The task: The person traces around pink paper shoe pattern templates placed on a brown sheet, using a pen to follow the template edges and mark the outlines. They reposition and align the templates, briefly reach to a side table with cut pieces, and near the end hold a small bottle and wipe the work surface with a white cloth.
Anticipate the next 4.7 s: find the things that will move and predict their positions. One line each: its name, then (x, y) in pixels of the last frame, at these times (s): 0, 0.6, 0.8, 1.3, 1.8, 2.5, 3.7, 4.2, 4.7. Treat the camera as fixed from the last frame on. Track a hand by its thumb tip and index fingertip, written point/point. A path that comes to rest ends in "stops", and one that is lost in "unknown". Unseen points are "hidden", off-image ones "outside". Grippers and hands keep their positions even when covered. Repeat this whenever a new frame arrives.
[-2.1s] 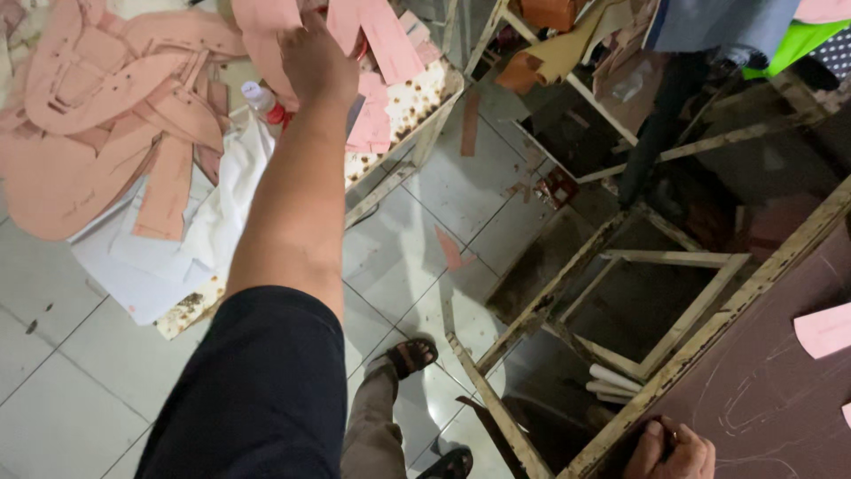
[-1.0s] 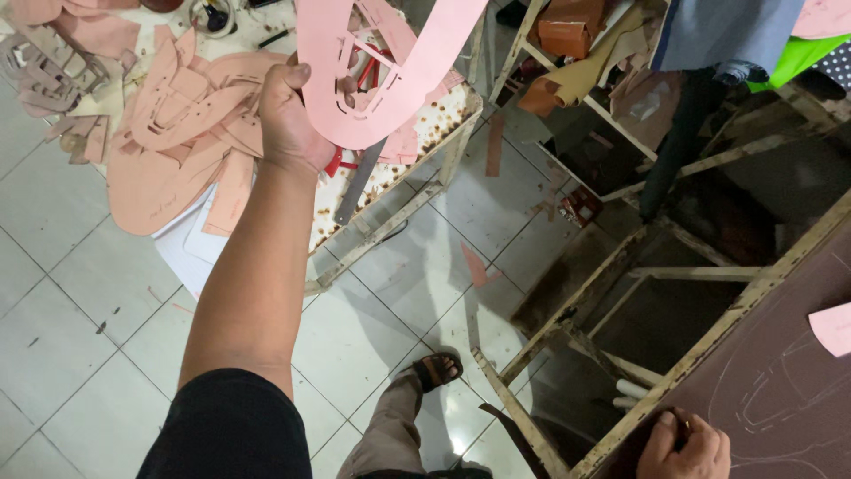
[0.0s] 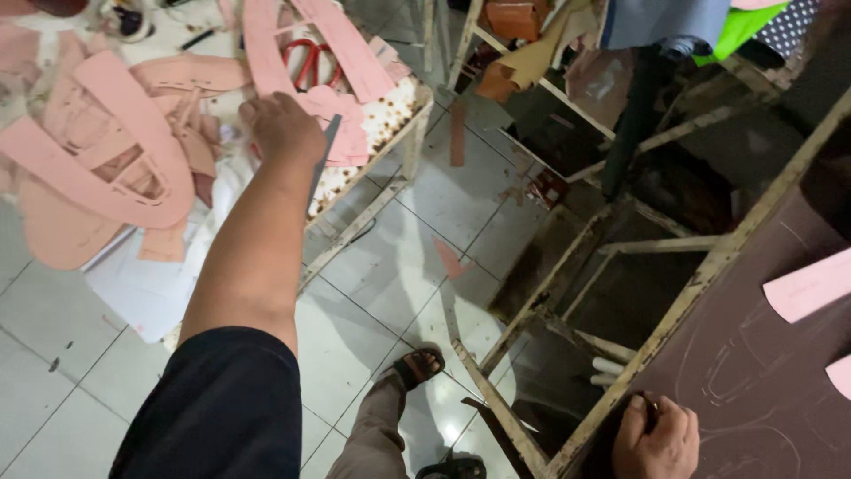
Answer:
pink U-shaped shoe template with crossbar: (308, 32) (261, 35) (260, 34) (290, 39) (593, 371) outside outside outside outside
thin gold marking pen: (653, 406) (650, 404) (651, 401) (644, 396) outside outside outside outside hidden
left hand: (324, 101)/(269, 64) (229, 25)/(227, 18) (213, 16)/(224, 11) (233, 44)/(246, 46) (463, 318)/(472, 321) outside outside outside outside
right hand: (641, 396)/(658, 404) (637, 397)/(653, 403) (637, 393)/(653, 398) (634, 392)/(650, 395) (641, 434)/(655, 424) outside outside outside outside

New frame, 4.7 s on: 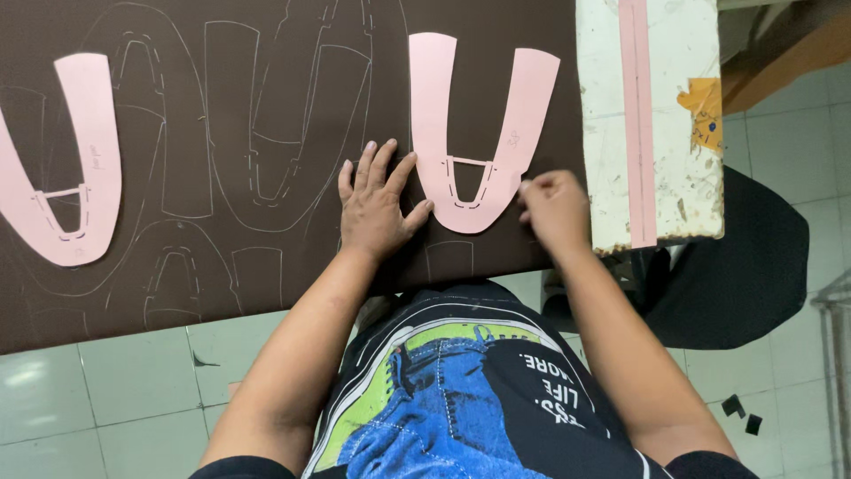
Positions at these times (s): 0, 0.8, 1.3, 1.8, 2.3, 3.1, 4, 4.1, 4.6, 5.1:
left hand: (431, 206)/(412, 155) (429, 208)/(416, 161) (427, 204)/(416, 158) (426, 205)/(415, 159) (419, 200)/(414, 158) (409, 196)/(405, 167) (425, 204)/(413, 166) stops
right hand: (525, 184)/(533, 185) (524, 165)/(534, 156) (523, 164)/(537, 152) (521, 165)/(536, 151) (520, 166)/(536, 152) (519, 167)/(534, 154) (519, 167)/(539, 146) (520, 167)/(539, 147) (519, 166)/(537, 148) (535, 158)/(547, 136)

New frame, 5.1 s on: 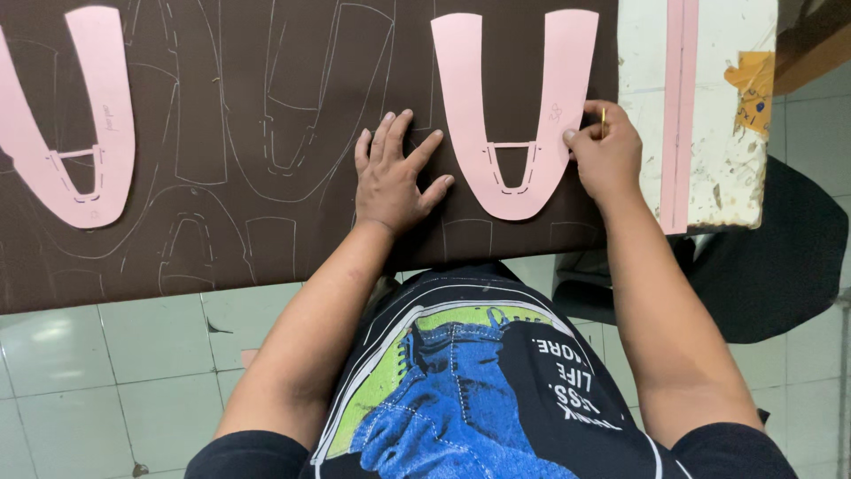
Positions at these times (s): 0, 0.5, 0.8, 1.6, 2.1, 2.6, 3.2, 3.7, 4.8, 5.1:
thin gold marking pen: (604, 121) (603, 119) (604, 117) (610, 119) (616, 119) (616, 120) (615, 119) (605, 125) (594, 133) (590, 134)
left hand: (449, 182)/(438, 137) (451, 179)/(446, 136) (451, 178)/(446, 135) (419, 162)/(416, 133) (422, 165)/(418, 139) (450, 173)/(454, 140) (462, 180)/(454, 136) (441, 164)/(440, 133) (433, 165)/(437, 129) (443, 171)/(436, 131)
right hand: (567, 134)/(582, 111) (569, 131)/(580, 109) (570, 131)/(581, 109) (573, 136)/(590, 118) (577, 138)/(592, 118) (579, 137)/(593, 119) (577, 137)/(591, 120) (565, 135)/(576, 127) (559, 133)/(566, 132) (554, 136)/(565, 133)

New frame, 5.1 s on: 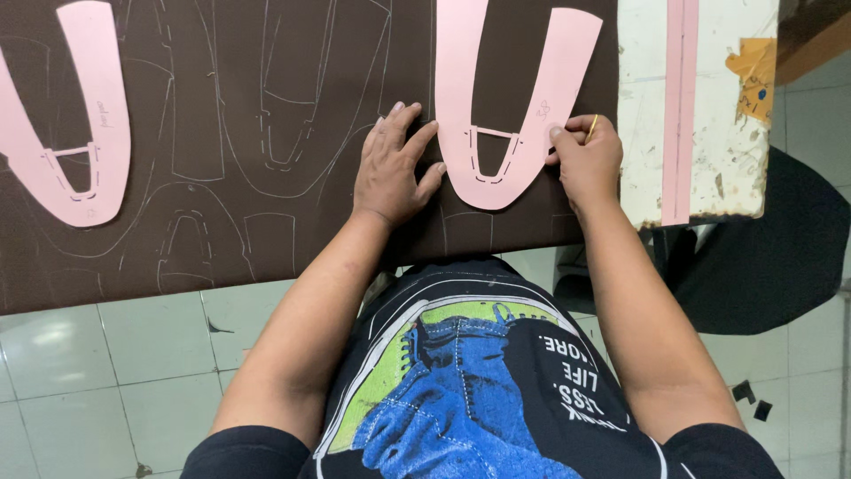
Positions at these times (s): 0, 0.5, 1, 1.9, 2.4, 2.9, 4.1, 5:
thin gold marking pen: (592, 128) (587, 128) (586, 126) (584, 125) (596, 93) (435, 135) outside (497, 107)
left hand: (441, 167)/(434, 126) (444, 170)/(435, 125) (443, 170)/(433, 125) (451, 180)/(444, 131) (453, 175)/(454, 142) (475, 185)/(469, 160) (444, 142)/(454, 46) (448, 179)/(456, 55)
right hand: (555, 130)/(567, 126) (550, 133)/(565, 128) (550, 133)/(563, 128) (547, 131)/(562, 127) (574, 93)/(573, 98) (432, 124)/(433, 125) outside (499, 106)/(497, 108)

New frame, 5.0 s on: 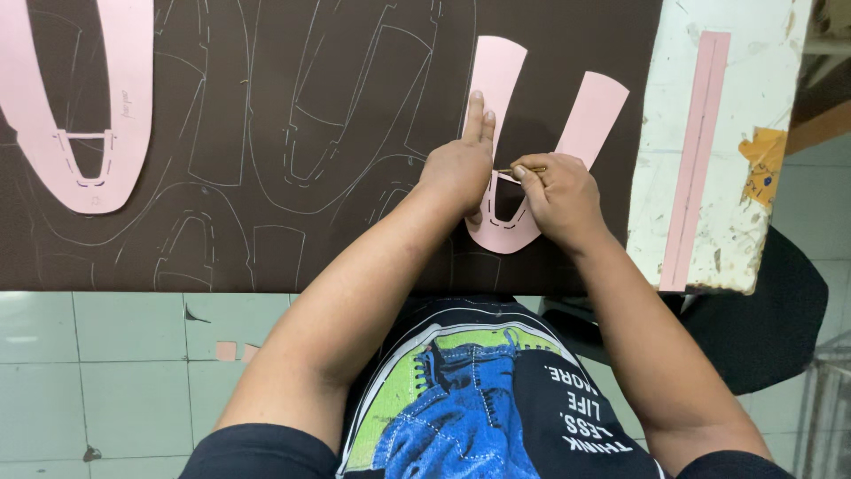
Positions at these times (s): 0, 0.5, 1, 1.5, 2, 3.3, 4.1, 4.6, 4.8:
thin gold marking pen: (519, 169) (515, 183) (538, 203) (552, 186) (595, 106) (609, 169) (503, 265) (486, 187) (508, 187)
left hand: (461, 225)/(485, 112) (465, 227)/(486, 113) (468, 224)/(483, 121) (470, 217)/(480, 152) (493, 189)/(554, 129) (497, 190)/(565, 145) (476, 195)/(509, 125) (473, 151)/(488, 128) (461, 191)/(487, 132)
right hand: (521, 168)/(518, 168) (518, 190)/(516, 186) (534, 204)/(539, 206) (560, 183)/(559, 184) (594, 103)/(594, 105) (613, 166)/(611, 165) (498, 266)/(501, 261) (487, 190)/(485, 185) (510, 191)/(511, 186)

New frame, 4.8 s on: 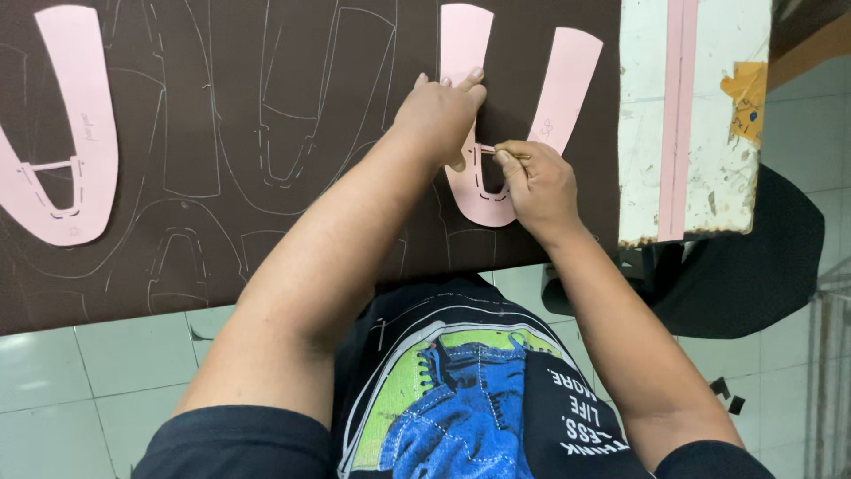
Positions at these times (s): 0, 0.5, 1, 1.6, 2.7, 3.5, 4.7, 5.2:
thin gold marking pen: (497, 152) (493, 169) (494, 196) (511, 203) (534, 176) (548, 160) (569, 153) (577, 194)
left hand: (450, 165)/(468, 100) (454, 183)/(475, 94) (454, 183)/(476, 94) (475, 190)/(481, 91) (476, 190)/(481, 90) (473, 191)/(482, 88) (473, 180)/(466, 110) (462, 168)/(458, 153)
right hand: (501, 155)/(500, 150) (490, 175)/(488, 169) (492, 194)/(490, 190) (514, 206)/(511, 204) (541, 172)/(542, 170) (553, 158)/(553, 157) (554, 161)/(540, 159) (569, 198)/(557, 181)

